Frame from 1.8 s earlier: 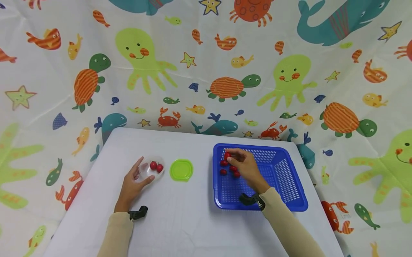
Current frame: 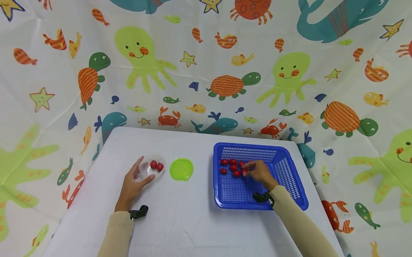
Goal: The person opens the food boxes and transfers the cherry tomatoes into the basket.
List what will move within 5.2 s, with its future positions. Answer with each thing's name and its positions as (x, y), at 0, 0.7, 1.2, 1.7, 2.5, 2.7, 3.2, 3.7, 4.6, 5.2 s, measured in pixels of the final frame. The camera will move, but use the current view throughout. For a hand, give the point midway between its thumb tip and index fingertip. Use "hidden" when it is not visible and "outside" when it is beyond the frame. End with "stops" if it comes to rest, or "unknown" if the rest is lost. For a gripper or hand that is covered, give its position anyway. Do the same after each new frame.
red cherry tomato: (153, 164) (153, 164) (153, 164) (153, 164) (153, 164) (153, 164) (153, 164) (153, 164) (153, 165) (148, 173)
right hand: (240, 172) (226, 153) (202, 151) (181, 154) (162, 159) (158, 160) (153, 162) (149, 165) (145, 165) (141, 172)

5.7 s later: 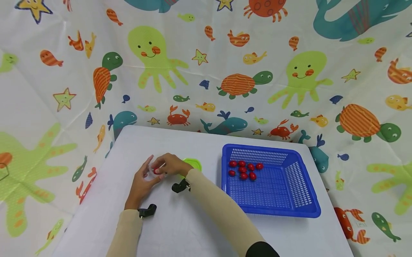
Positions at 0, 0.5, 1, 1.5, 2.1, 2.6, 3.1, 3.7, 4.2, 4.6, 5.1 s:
red cherry tomato: (157, 171) (157, 167) (162, 160) (169, 160) (177, 159) (184, 159) (197, 161) (214, 163) (229, 161) (241, 162) (254, 163)
right hand: (149, 171) (150, 169) (154, 161) (161, 161) (170, 160) (177, 159) (191, 160) (208, 162) (224, 161) (237, 161) (251, 163)

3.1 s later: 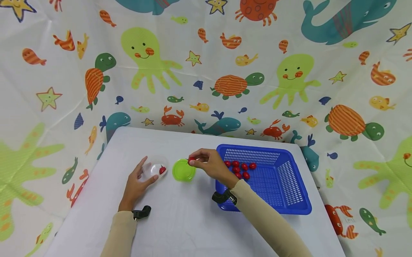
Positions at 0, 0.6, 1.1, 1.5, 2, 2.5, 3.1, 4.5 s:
red cherry tomato: (191, 161) (208, 163) (223, 161) (234, 161) (247, 162) (253, 169) (254, 173) (254, 176)
right hand: (185, 160) (202, 162) (218, 161) (231, 160) (244, 162) (249, 169) (250, 172) (196, 153)

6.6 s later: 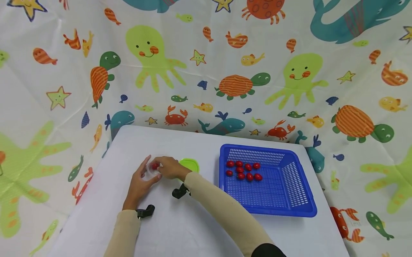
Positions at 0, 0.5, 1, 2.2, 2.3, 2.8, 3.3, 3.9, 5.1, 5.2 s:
red cherry tomato: (155, 166) (153, 163) (152, 165) (169, 154) (171, 154) (184, 150) (205, 151) (232, 160) (236, 180) (236, 179)
right hand: (149, 167) (147, 166) (144, 168) (161, 155) (163, 155) (178, 151) (199, 151) (228, 161) (233, 180) (234, 180)

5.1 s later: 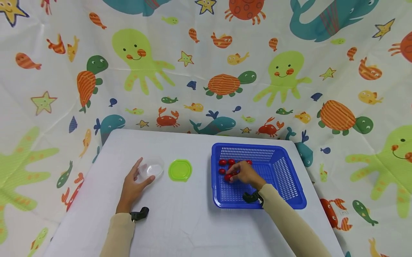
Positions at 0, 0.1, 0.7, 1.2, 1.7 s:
left hand: (143, 168) (143, 168) (142, 168) (139, 167) (153, 162)
right hand: (225, 178) (226, 178) (229, 174) (230, 166) (231, 160)

